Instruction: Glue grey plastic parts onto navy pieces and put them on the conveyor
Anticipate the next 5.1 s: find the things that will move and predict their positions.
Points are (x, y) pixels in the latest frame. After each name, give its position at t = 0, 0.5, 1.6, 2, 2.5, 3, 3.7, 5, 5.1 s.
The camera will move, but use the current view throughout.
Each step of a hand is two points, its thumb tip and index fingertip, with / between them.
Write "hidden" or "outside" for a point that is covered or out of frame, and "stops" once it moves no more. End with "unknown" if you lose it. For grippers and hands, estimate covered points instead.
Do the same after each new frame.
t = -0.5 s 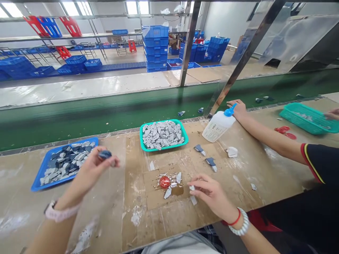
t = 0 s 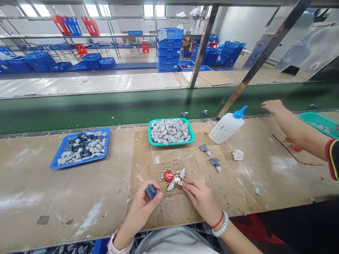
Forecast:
navy plastic piece: (151, 191) (170, 181) hidden hidden hidden hidden hidden hidden hidden
navy plastic piece: hidden hidden (164, 112) (164, 112) (158, 111) (117, 140) (176, 187) hidden hidden
small grey plastic part: hidden hidden hidden hidden (189, 150) (181, 182) (183, 188) hidden hidden
left hand: (162, 195)/(159, 192) (182, 187)/(179, 177) unknown
right hand: (187, 188)/(181, 187) (192, 185)/(187, 182) (184, 130)/(188, 135) (184, 117)/(185, 125) (194, 149)/(189, 150) (187, 186)/(180, 188) (191, 193)/(183, 190) unknown

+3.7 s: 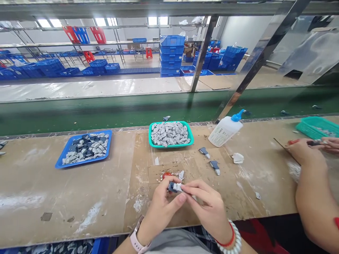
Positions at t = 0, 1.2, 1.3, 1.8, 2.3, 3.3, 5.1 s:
navy plastic piece: hidden (141, 137) (141, 137) (141, 137) (141, 137) (118, 147) hidden
left hand: (184, 194)/(182, 184) outside outside unknown

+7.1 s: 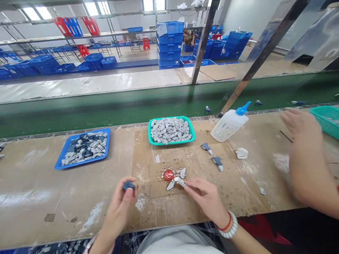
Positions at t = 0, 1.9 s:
left hand: (131, 188)/(134, 181) (132, 119)/(132, 116)
right hand: (187, 187)/(183, 185) (192, 145)/(190, 148)

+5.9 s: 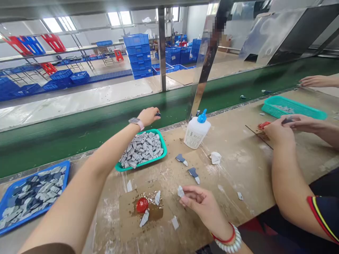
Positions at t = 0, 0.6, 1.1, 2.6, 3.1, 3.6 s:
navy plastic piece: (158, 114) outside (125, 244) hidden hidden hidden
small grey plastic part: (181, 191) (152, 224) (140, 241) hidden hidden hidden
navy plastic piece: hidden hidden hidden (160, 123) (160, 123) (142, 121)
left hand: (164, 114)/(161, 113) outside outside/(135, 242) unknown
right hand: (182, 196)/(180, 190) (158, 230)/(151, 232) (150, 244)/(141, 239) (134, 146)/(140, 150) unknown

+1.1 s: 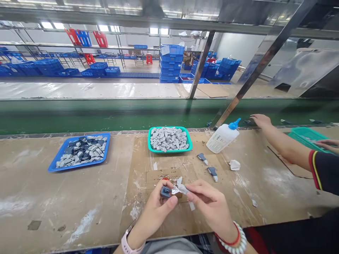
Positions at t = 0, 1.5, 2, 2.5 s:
navy plastic piece: hidden (193, 119) (193, 119) (180, 113)
right hand: (190, 194)/(184, 187) (179, 127)/(178, 133) unknown

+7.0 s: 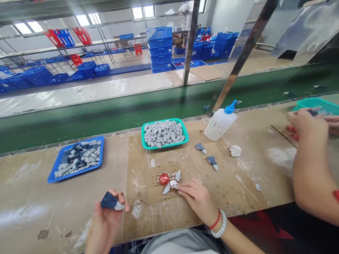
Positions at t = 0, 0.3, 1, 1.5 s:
navy plastic piece: (111, 202) (133, 207) (161, 197) (157, 196)
small grey plastic part: (175, 186) (178, 189) (169, 198) hidden
left hand: (97, 199)/(117, 195) (131, 205)/(140, 204) (165, 211)/(169, 187) (159, 196)/(165, 201)
right hand: (182, 190)/(175, 190) (182, 192)/(179, 191) (180, 203)/(171, 201) (172, 212)/(155, 207)

